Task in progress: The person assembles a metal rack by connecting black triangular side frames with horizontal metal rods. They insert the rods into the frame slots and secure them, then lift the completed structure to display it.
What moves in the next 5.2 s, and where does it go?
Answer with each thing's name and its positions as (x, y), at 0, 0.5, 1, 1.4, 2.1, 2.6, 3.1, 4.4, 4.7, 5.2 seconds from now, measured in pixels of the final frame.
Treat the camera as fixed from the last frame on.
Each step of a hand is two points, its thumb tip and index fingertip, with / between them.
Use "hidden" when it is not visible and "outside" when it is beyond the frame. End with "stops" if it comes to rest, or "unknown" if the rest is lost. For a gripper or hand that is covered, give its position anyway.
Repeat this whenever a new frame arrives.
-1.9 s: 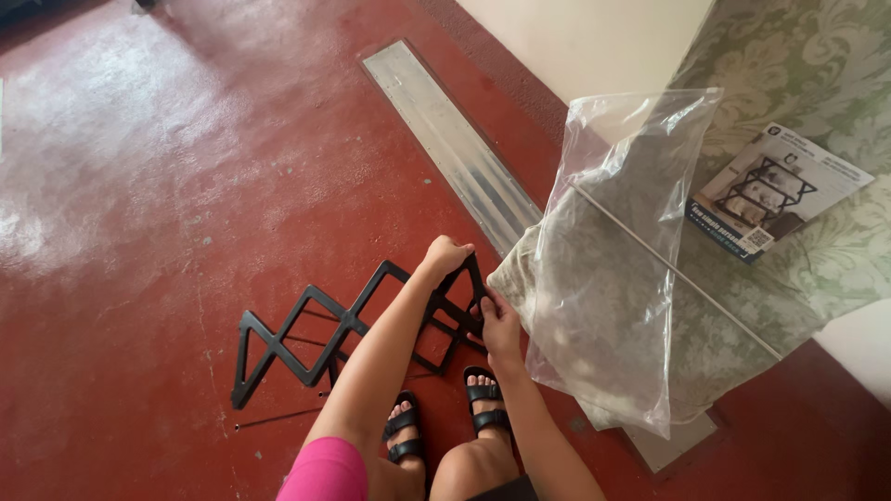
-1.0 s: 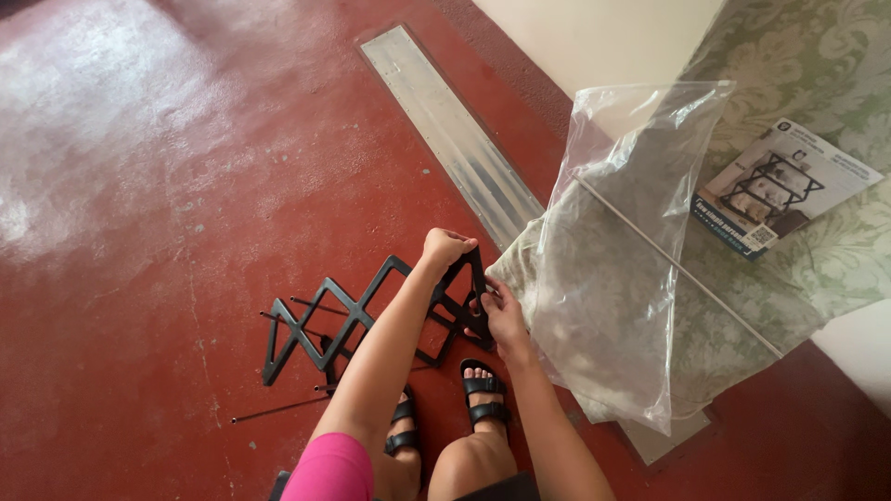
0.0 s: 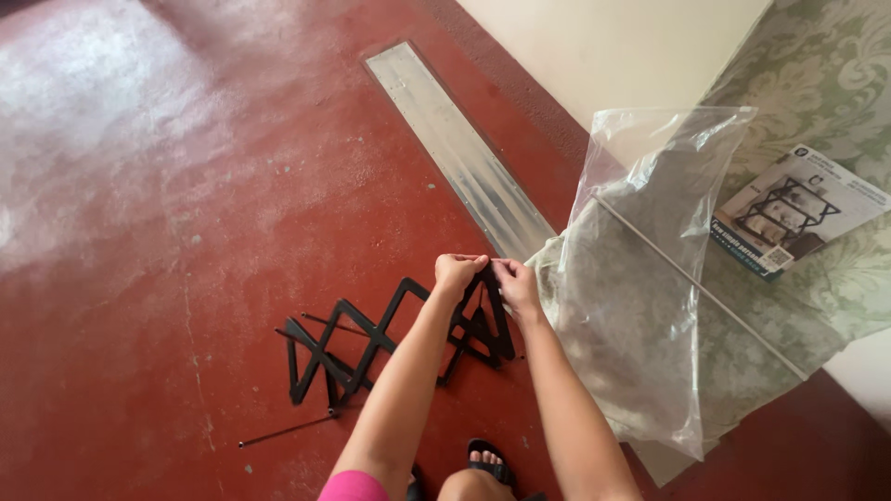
right hand: (494, 261)/(488, 260) (485, 264)/(476, 259) (488, 271)/(483, 258) (490, 270)/(486, 262) (504, 362)/(503, 344) (500, 357)/(496, 346) (509, 358)/(501, 352) (511, 363)/(506, 355) (511, 361)/(505, 355) (516, 354)/(506, 355)

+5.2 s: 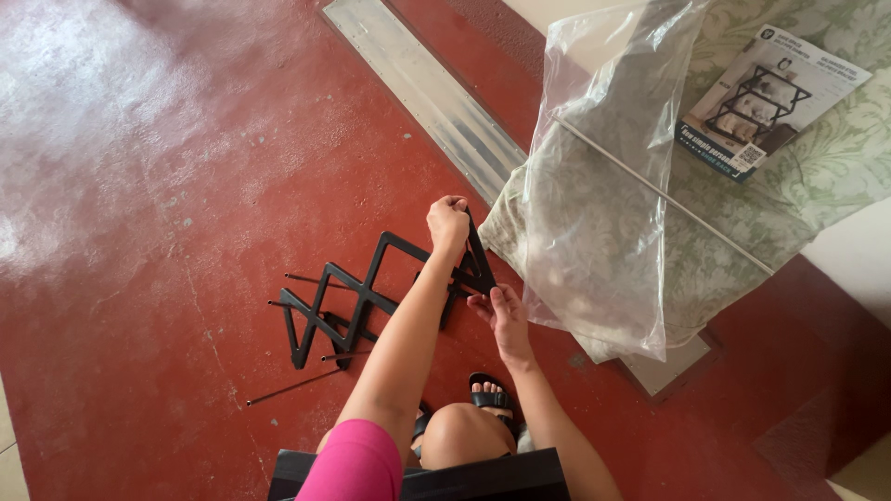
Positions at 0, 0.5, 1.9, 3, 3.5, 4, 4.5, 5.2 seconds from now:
left hand: (460, 200)/(463, 202) (463, 205)/(464, 205) (473, 206)/(477, 215) (391, 291)/(399, 290) (404, 301)/(388, 297) (406, 305)/(382, 303) (405, 303)/(383, 302) (411, 306)/(394, 298)
right hand: (495, 290)/(487, 293) (488, 295)/(483, 293) (491, 292)/(476, 301) (494, 276)/(481, 288) (499, 274)/(486, 287) (498, 274)/(485, 289) (494, 274)/(483, 285) (412, 327)/(402, 312)

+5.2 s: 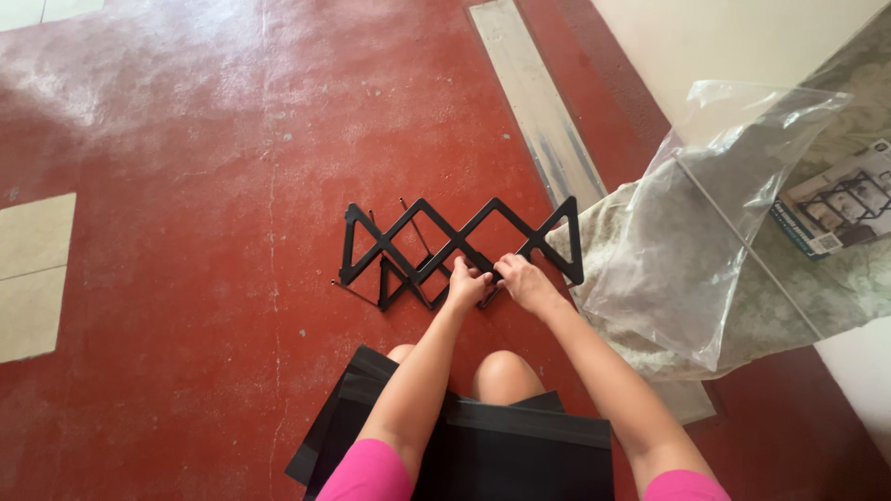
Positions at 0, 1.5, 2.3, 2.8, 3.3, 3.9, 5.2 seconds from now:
left hand: (490, 272)/(476, 260) (498, 280)/(494, 265) (498, 279)/(495, 266) (502, 278)/(501, 264) (504, 281)/(504, 265) (500, 279)/(500, 269) (504, 279)/(501, 277)

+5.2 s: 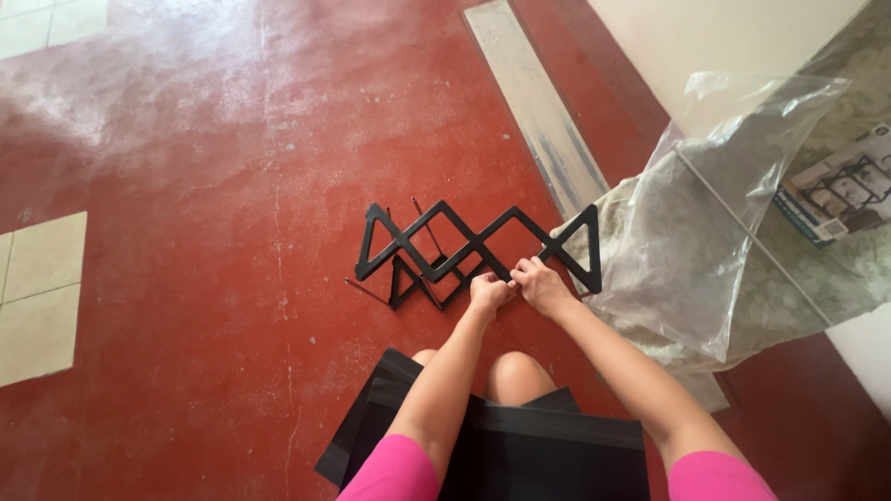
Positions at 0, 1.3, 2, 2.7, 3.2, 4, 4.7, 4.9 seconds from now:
left hand: (516, 280)/(513, 278) (451, 277)/(450, 270) (453, 276)/(454, 269) (452, 276)/(453, 271) (453, 278)/(455, 273) (453, 278)/(454, 274) (456, 285)/(456, 279) (458, 286)/(458, 281)
right hand: (522, 283)/(517, 279) (453, 278)/(450, 262) (447, 275)/(446, 259) (448, 274)/(447, 257) (448, 273)/(448, 258) (449, 276)/(449, 261) (452, 276)/(457, 267) (454, 274)/(462, 269)

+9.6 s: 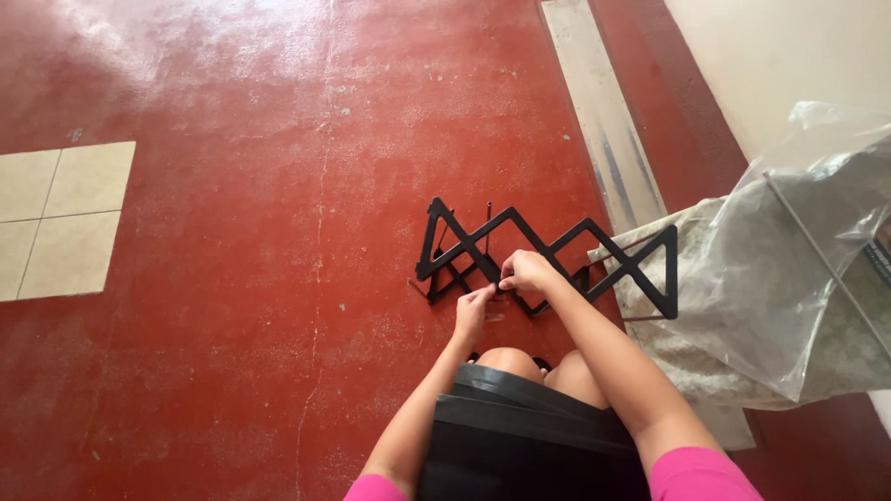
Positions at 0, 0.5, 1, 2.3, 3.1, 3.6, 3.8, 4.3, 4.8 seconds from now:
left hand: (492, 289)/(499, 291) (497, 283)/(500, 294) (499, 279)/(502, 291) (498, 285)/(494, 280) (434, 273)/(424, 259) (435, 284)/(422, 262) (432, 276)/(433, 267) (422, 270)/(426, 273) (424, 274)/(426, 270)
right hand: (504, 287)/(506, 280) (507, 285)/(506, 281) (505, 287)/(505, 282) (510, 288)/(505, 273) (484, 278)/(498, 251) (469, 254)/(470, 218) stops

